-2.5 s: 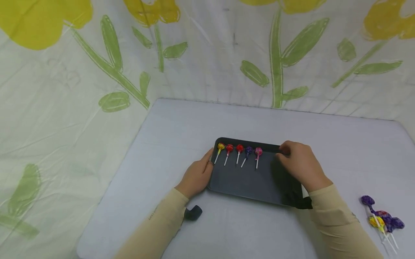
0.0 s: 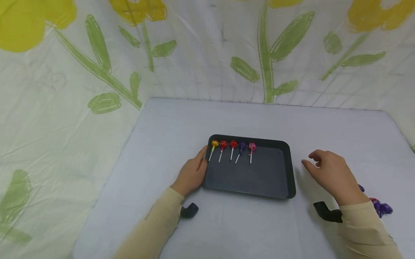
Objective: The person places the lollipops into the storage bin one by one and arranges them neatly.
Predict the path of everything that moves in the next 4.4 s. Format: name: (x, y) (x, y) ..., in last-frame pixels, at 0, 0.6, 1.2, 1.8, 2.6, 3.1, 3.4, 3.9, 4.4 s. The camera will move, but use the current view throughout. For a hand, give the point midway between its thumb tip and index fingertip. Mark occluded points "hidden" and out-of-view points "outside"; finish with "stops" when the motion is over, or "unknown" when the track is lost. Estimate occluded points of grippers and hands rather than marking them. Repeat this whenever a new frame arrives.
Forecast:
purple lollipop: (361, 189) (361, 189) (361, 189) (361, 189) (357, 183) (351, 178) (346, 177) (336, 171) (325, 167)
right hand: (303, 160) (321, 168) (344, 177) (353, 185) (352, 180) (344, 176) (344, 174) (331, 170) (321, 166)

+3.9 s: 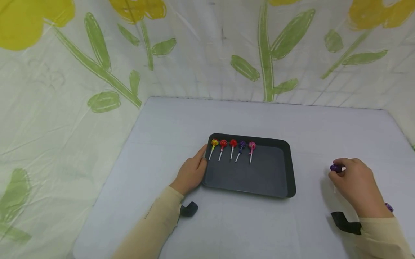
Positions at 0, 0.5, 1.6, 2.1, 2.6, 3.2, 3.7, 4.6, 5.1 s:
purple lollipop: (336, 170) (325, 166) (303, 155) (294, 153) (289, 152) (280, 151) (272, 151) (261, 151) (259, 150)
right hand: (331, 169) (321, 165) (299, 154) (291, 152) (285, 150) (276, 150) (267, 149) (260, 148) (259, 149)

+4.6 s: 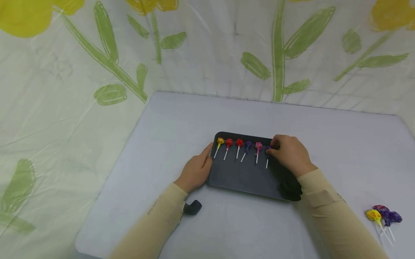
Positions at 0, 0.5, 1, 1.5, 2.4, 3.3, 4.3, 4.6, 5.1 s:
right hand: (267, 150) (265, 150) (267, 151) (271, 151) (279, 153) (285, 159) (300, 168) (308, 174) (318, 183)

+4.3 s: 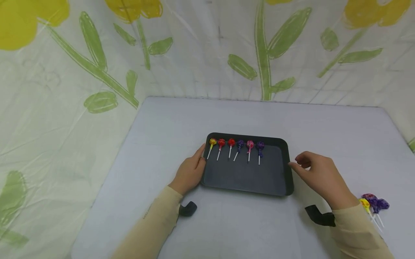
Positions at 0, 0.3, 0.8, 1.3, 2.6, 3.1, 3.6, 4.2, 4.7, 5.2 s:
yellow lollipop: (365, 205) (365, 205) (365, 205) (365, 205) (365, 205) (365, 205) (363, 205) (347, 198) (332, 189) (323, 179)
right hand: (289, 163) (298, 168) (308, 177) (322, 183) (349, 192) (359, 201) (359, 204) (342, 197) (326, 186) (318, 178)

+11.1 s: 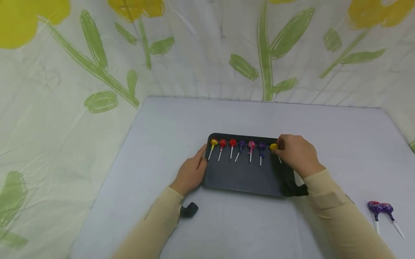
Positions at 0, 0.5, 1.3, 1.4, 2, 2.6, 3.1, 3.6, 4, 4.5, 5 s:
right hand: (273, 151) (277, 150) (287, 154) (288, 155) (293, 159) (306, 166) (314, 174) (318, 180) (332, 185) (346, 194) (357, 202)

